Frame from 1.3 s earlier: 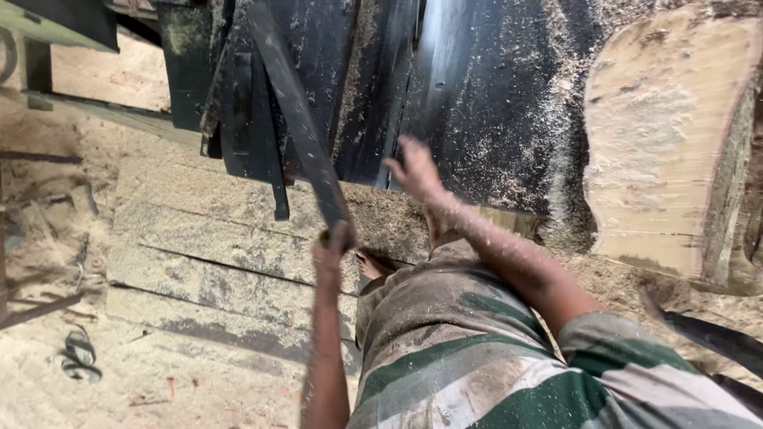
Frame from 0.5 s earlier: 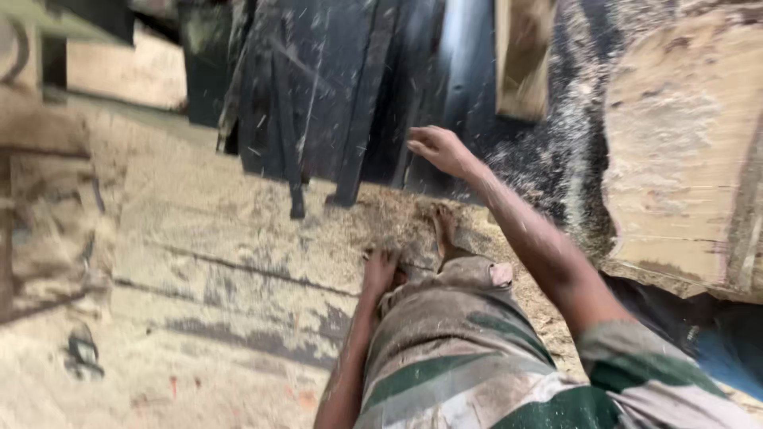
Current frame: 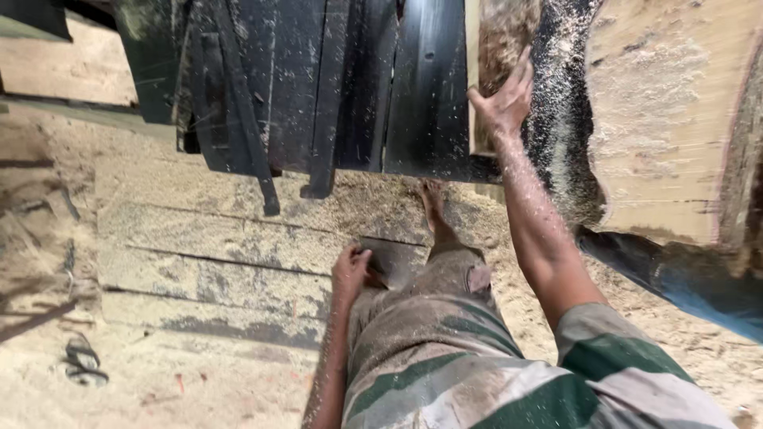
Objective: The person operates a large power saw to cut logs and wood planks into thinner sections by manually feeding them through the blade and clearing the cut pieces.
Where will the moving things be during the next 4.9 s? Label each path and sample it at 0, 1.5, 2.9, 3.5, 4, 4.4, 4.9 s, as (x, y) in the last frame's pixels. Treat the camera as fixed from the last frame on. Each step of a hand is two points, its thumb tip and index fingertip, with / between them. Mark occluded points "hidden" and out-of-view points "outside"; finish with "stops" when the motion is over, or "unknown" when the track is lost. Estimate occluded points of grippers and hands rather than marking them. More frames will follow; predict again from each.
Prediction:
small brown wood block: (503, 66) (395, 85) (389, 75) (383, 80) (382, 60) (393, 47) (402, 42)
left hand: (371, 256)/(359, 249) (390, 210)/(393, 217) (364, 178)/(379, 175) (362, 169)/(377, 175) (366, 161)/(379, 182) (373, 149)/(371, 172) (381, 136)/(382, 160)
right hand: (468, 93)/(531, 54) (379, 168)/(419, 126) (368, 165)/(411, 122) (366, 156)/(407, 113) (368, 151)/(405, 104) (382, 172)/(405, 119) (403, 151)/(410, 105)

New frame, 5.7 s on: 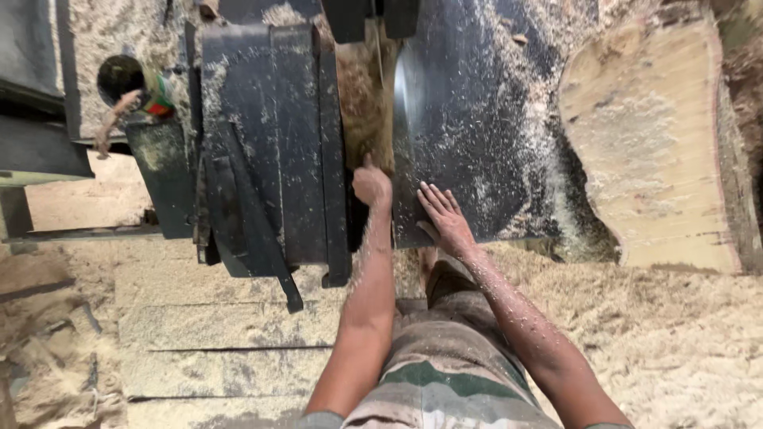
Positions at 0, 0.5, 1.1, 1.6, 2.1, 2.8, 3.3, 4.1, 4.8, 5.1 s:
small brown wood block: (366, 101) (370, 81) hidden hidden hidden hidden hidden hidden hidden hidden
thick log slab with bark and a knot: (650, 143) (650, 143) (650, 143) (650, 143) (644, 147) (609, 167) (573, 161) (533, 207) (490, 198) (464, 240)
left hand: (367, 156)/(369, 179) (397, 251)/(392, 228) (357, 354)/(344, 350) (450, 275)/(439, 259) (678, 210)/(638, 161) (564, 238)/(545, 187) (557, 249)/(502, 219) (466, 271)/(479, 263) (434, 241)/(475, 240) (413, 279)/(424, 272)
right hand: (418, 225)/(419, 191) (429, 188)/(448, 149) (525, 252)/(579, 256) (682, 290)/(661, 275) (679, 243)/(646, 228) (646, 275)/(620, 266) (604, 232)/(573, 227) (584, 282)/(602, 274) (555, 223)/(527, 229) (525, 271)/(496, 277)

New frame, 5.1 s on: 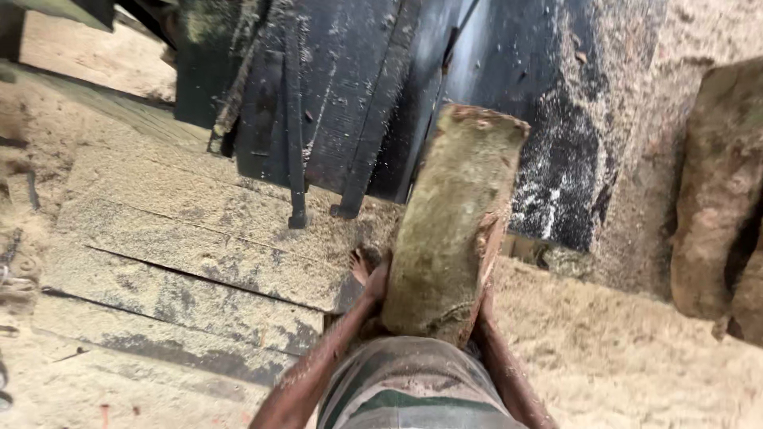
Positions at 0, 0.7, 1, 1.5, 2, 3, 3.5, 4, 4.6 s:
thick log slab with bark and a knot: (455, 224) (452, 179) (458, 153) (477, 93) (483, 50) (462, 43) (477, 20) (472, 5) (471, 2)
left hand: (390, 246)/(396, 245) (382, 214)/(395, 229) (399, 196)/(386, 198) (433, 148)/(400, 142) (440, 89)/(412, 83) (386, 102)/(399, 107) (398, 75)/(410, 83) (401, 51)/(413, 62) (409, 8)/(417, 23)
right hand: (491, 274)/(459, 273) (483, 242)/(471, 245) (476, 224)/(477, 219) (490, 168)/(489, 170) (504, 99)/(497, 111) (458, 105)/(498, 91) (467, 80)/(507, 64) (468, 53)/(508, 37) (482, 9)/outside

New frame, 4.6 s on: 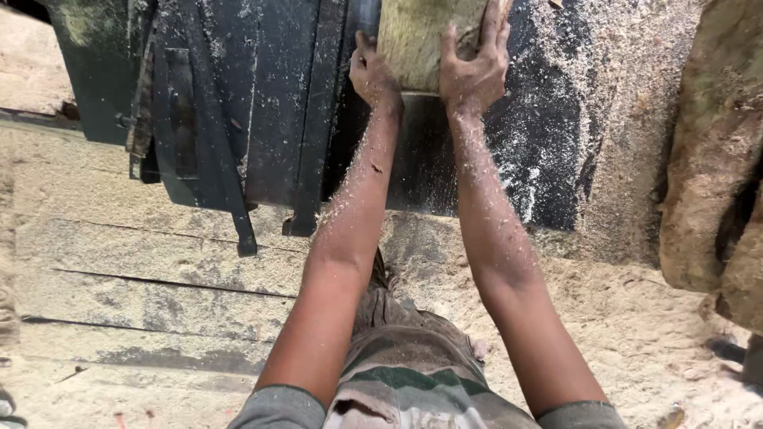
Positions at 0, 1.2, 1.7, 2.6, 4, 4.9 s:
thick log slab with bark and a knot: (435, 36) hidden hidden (524, 98) (487, 256) (428, 302)
left hand: (359, 36)/(374, 45) (315, 207)/(355, 196) (269, 196)/(304, 179) (341, 344)/(357, 343) (419, 257)/(421, 242) (388, 294)/(382, 282)
right hand: (452, 30)/(501, 7) (538, 33)/(538, 30) outside (515, 307)/(520, 284) (527, 289)/(509, 272) (485, 300)/(460, 281)

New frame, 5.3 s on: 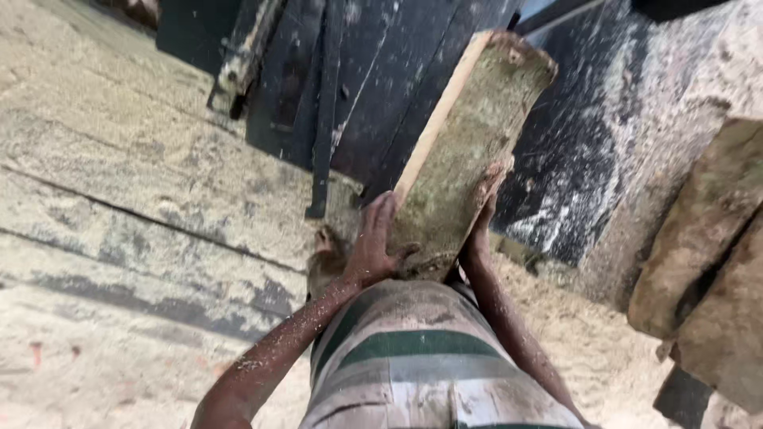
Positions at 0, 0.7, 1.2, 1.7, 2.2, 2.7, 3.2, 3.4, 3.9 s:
thick log slab with bark and a knot: (467, 155) (492, 105) (478, 145) (491, 71) (521, 34) outside outside outside outside
left hand: (419, 251)/(392, 198) (432, 191)/(407, 141) (413, 201)/(393, 156) (407, 121)/(402, 115) (410, 88)/(412, 75) (420, 46)/(422, 32) (435, 12)/(434, 1) (441, 0)/outside outside
right hand: (496, 206)/(483, 201) (505, 162)/(494, 162) (488, 173)/(466, 165) (474, 163)/(474, 154) (485, 138)/(489, 130) (500, 100)/(502, 94) (515, 73)/(515, 68) (518, 69)/(517, 64) (530, 40)/(528, 38)

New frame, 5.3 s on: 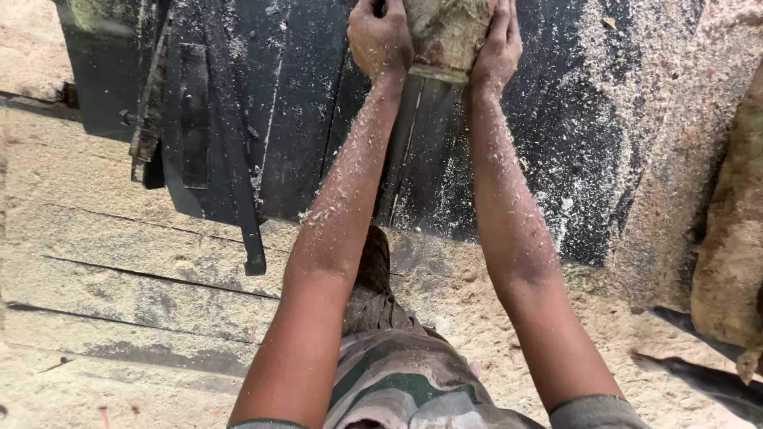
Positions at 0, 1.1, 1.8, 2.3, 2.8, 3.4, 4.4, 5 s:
thick log slab with bark and a knot: (447, 33) outside outside outside outside outside (512, 256) (493, 254)
right hand: (506, 8)/outside outside (517, 253)/(566, 241) (514, 263)/(560, 244) (513, 264)/(560, 244) (545, 244)/(575, 220) (477, 346)/(520, 321) (489, 333)/(521, 306)

